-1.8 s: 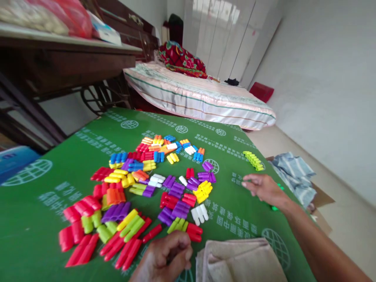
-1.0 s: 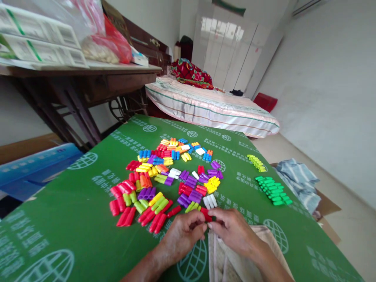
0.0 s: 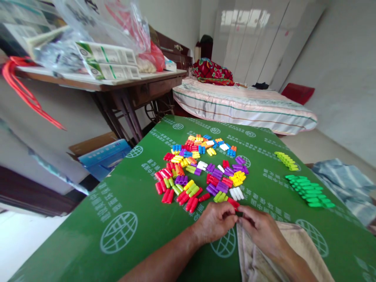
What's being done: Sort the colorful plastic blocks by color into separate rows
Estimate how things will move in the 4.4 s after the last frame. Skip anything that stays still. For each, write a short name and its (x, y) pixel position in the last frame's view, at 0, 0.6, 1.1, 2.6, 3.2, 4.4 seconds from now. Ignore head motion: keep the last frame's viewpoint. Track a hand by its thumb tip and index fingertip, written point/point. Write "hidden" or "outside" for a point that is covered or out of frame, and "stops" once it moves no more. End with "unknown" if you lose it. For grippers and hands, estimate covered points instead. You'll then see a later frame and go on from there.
left hand: (236, 220)/(233, 223) (239, 235)/(234, 238) (237, 231)/(230, 236) stops
right hand: (240, 217)/(233, 211) (242, 217)/(232, 212) (224, 204)/(219, 196) stops

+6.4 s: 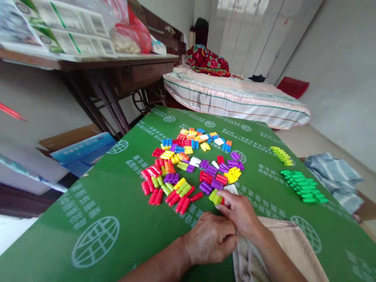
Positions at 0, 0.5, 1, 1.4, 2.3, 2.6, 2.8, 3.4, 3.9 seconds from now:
left hand: (232, 240)/(225, 245) (234, 245)/(226, 248) (237, 246)/(227, 249) (237, 248)/(227, 250) (234, 247)/(225, 248) (233, 245)/(224, 248) (234, 246)/(225, 249) (232, 241)/(224, 245) (231, 232)/(223, 240)

